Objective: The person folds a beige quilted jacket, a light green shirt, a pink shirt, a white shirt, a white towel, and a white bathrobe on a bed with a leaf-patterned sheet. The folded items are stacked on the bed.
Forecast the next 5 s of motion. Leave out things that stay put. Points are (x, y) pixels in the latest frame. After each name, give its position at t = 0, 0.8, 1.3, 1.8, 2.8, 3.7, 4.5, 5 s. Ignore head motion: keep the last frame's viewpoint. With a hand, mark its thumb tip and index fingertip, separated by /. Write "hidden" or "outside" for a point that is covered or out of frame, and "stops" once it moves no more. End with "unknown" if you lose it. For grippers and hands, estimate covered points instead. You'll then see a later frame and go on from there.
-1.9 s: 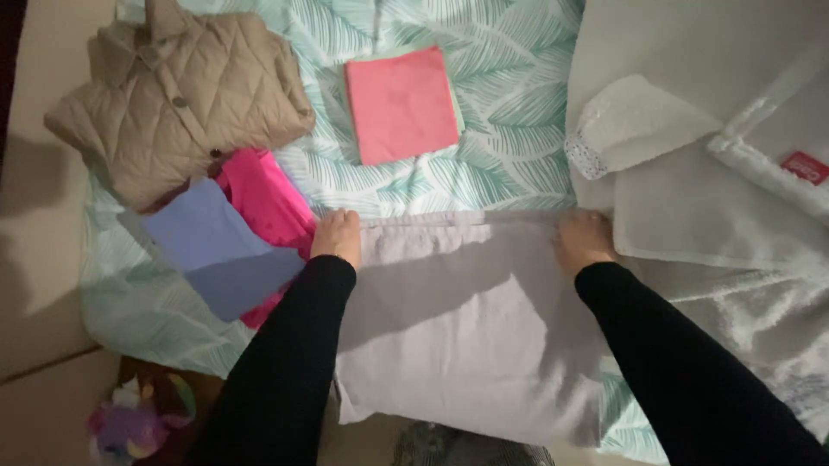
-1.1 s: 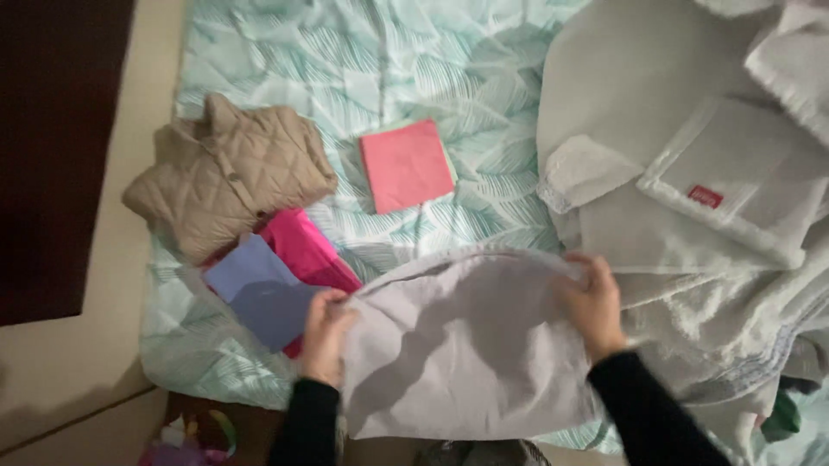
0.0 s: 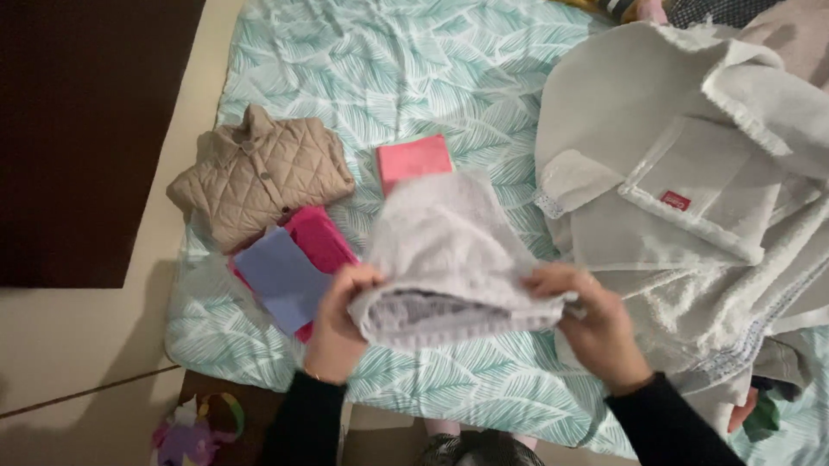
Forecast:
light lavender-gray cloth: (453, 265) (442, 305) (438, 301) (433, 248) (439, 164) stops
small white towel with red label: (700, 188) (700, 188) (700, 188) (700, 188) (690, 182) (598, 289) (462, 253) (457, 339)
left hand: (398, 307)/(382, 286) (398, 315)/(381, 314) (398, 326)/(384, 326) (400, 262)/(391, 256) (445, 352)/(440, 343) (544, 327)/(515, 283) (434, 281)/(430, 284) (442, 384)/(428, 395)
right hand: (543, 310)/(531, 297) (483, 307)/(493, 288) (480, 319)/(506, 299) (483, 257)/(488, 238) (671, 232)/(684, 190) (622, 290)/(603, 296) (502, 308)/(503, 283) (488, 379)/(499, 358)

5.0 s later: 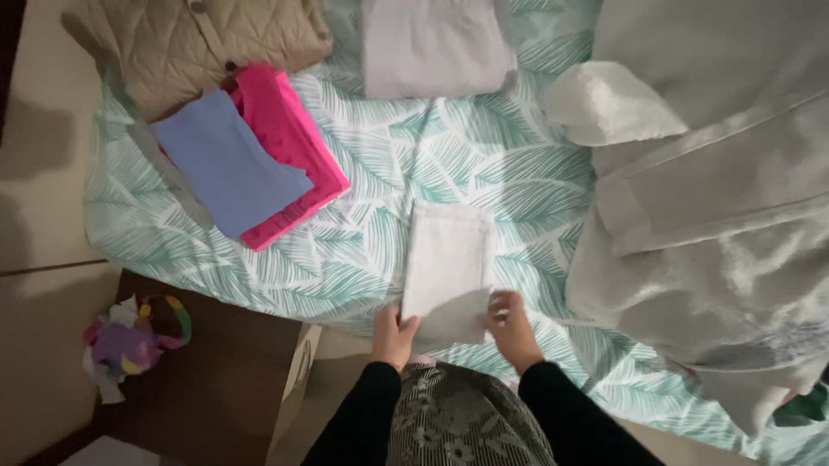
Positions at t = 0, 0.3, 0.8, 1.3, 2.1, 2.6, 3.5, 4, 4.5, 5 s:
small white towel with red label: (448, 272) (452, 266) (435, 172) (389, 30) stops
small white towel: (712, 181) (712, 181) (712, 181) (712, 181) (754, 176) (616, 273) (511, 223) outside (405, 12) (405, 12)
white bathrobe: (712, 239) (712, 239) (712, 239) (712, 239) (712, 239) (712, 239) (712, 239) (712, 239) (712, 239) (778, 140)
left hand: (423, 319)/(407, 328) (424, 302)/(412, 306) (408, 210)/(395, 194) (382, 148)/(359, 139) (561, 284)/(562, 285) (479, 242)/(480, 228) (503, 264)/(533, 229) (391, 300)/(380, 266) (373, 287)/(368, 257) (467, 314)/(467, 282)
right hand: (477, 320)/(492, 299) (480, 276)/(496, 268) (447, 191)/(461, 155) (454, 168)/(466, 138) outside (655, 336)/(685, 319) (514, 205)/(517, 225) (430, 7)/(438, 15) (451, 118)/(470, 115) (743, 286)/(788, 307)

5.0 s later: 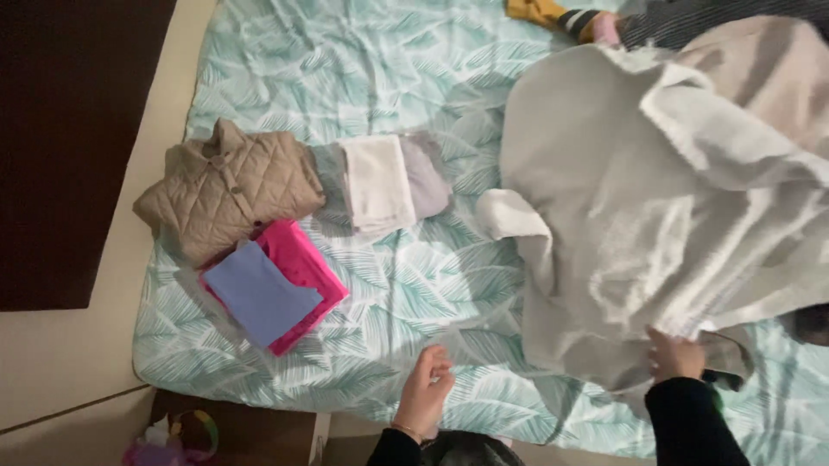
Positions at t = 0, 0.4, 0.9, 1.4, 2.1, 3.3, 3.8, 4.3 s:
white bathrobe: (641, 214) (624, 206) (579, 232) (480, 325) (447, 242) (424, 244) (492, 118) (458, 285)
left hand: (450, 376)/(447, 351) (524, 391)/(518, 358) (557, 361)/(547, 327) (455, 304)/(440, 251) (418, 265)/(381, 303) (404, 237)/(369, 192) (257, 24)/(288, 29) (407, 397)/(402, 404)
right hand: (650, 321)/(684, 331) (627, 320)/(637, 331) (622, 399)/(596, 351) (614, 424)/(559, 387) (561, 235)/(572, 218) (551, 231)/(547, 211) (706, 39)/(660, 4) (524, 387)/(508, 399)

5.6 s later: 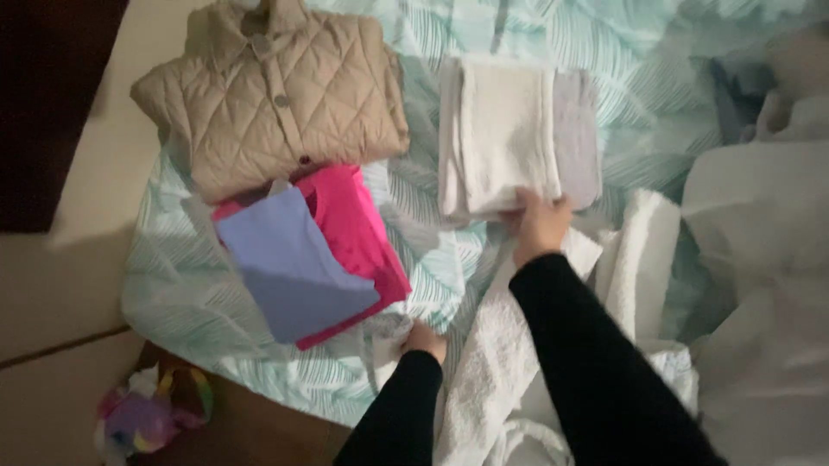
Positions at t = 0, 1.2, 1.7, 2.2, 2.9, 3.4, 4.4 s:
light lavender-gray cloth: (575, 140) (563, 124) (637, 3) (551, 33) (551, 33) (551, 33) hidden
small white towel with red label: (451, 145) (438, 132) outside (431, 25) (431, 25) hidden hidden
small white towel: (505, 136) (490, 113) outside (478, 37) stops
white bathrobe: (544, 356) hidden hidden (546, 335) (561, 367) (539, 370) (532, 353)
right hand: (520, 192)/(542, 196) (503, 160)/(486, 152) outside (500, 50)/(485, 84) (663, 337)/(686, 330) (634, 343)/(665, 311) (553, 453)/(526, 432)

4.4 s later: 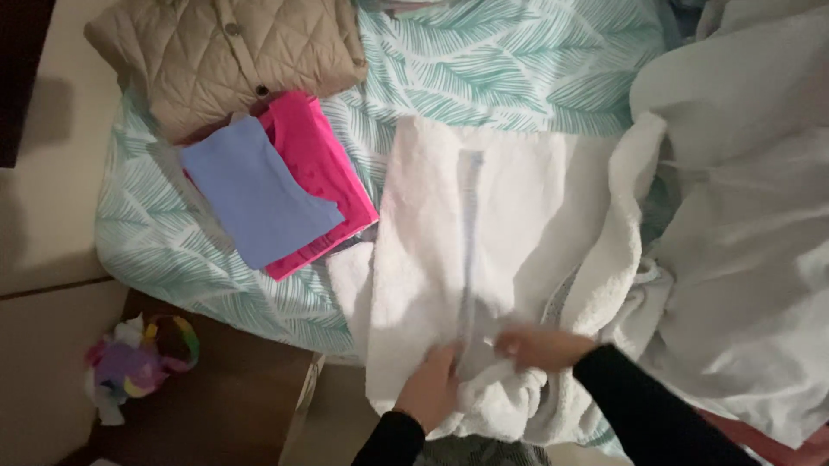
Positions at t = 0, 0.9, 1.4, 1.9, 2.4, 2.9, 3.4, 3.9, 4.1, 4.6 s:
white bathrobe: (499, 278) (502, 204) (490, 208) (483, 209) (489, 205) (501, 211) (501, 219) (485, 223) stops
left hand: (453, 372)/(463, 346) (395, 112)/(375, 84) (442, 304)/(440, 324) (463, 338)/(448, 318) (476, 313)/(483, 335) (543, 283)/(531, 276) (559, 373)/(544, 380) (476, 347)/(478, 354) (482, 344)/(484, 343) (503, 365)/(505, 379)
right hand: (521, 367)/(497, 355) (648, 123)/(694, 74) (478, 306)/(477, 315) (459, 149)/(465, 149) (537, 183)/(574, 158) (593, 189)/(619, 168) (631, 186)/(647, 161) (576, 168)/(613, 156) (597, 129)/(599, 123) (501, 142)/(543, 125)

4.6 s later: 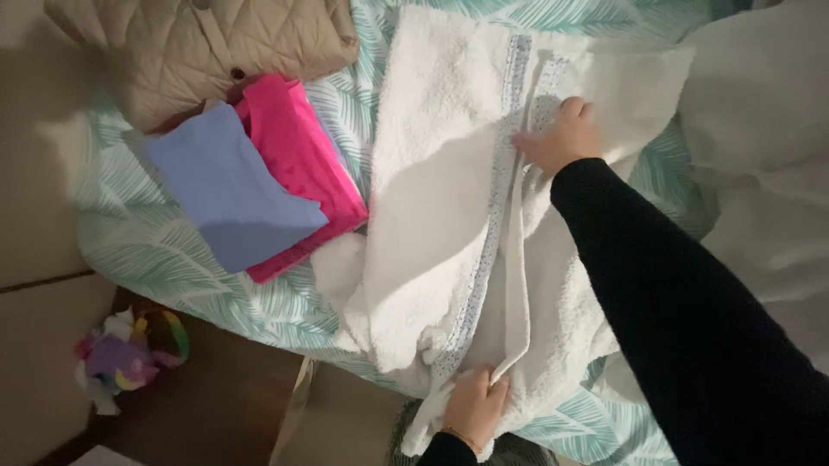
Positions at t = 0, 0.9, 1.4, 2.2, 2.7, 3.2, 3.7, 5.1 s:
white bathrobe: (499, 220) (492, 220) (504, 216) (509, 233) (504, 226) (497, 229) (494, 228) (491, 243)
left hand: (505, 375)/(506, 389) (475, 351)/(472, 350) (479, 351)/(479, 351) (485, 373)/(467, 390) (470, 364)/(456, 377) (348, 281)/(343, 279) (222, 316)/(202, 298) (167, 273)/(148, 259)
right hand: (513, 132)/(562, 113) (636, 121)/(670, 118) (714, 95)/(722, 88) (542, 162)/(575, 139) (518, 181)/(549, 145) (434, 444)/(439, 416) (438, 444)/(418, 427) (405, 384)/(408, 354)

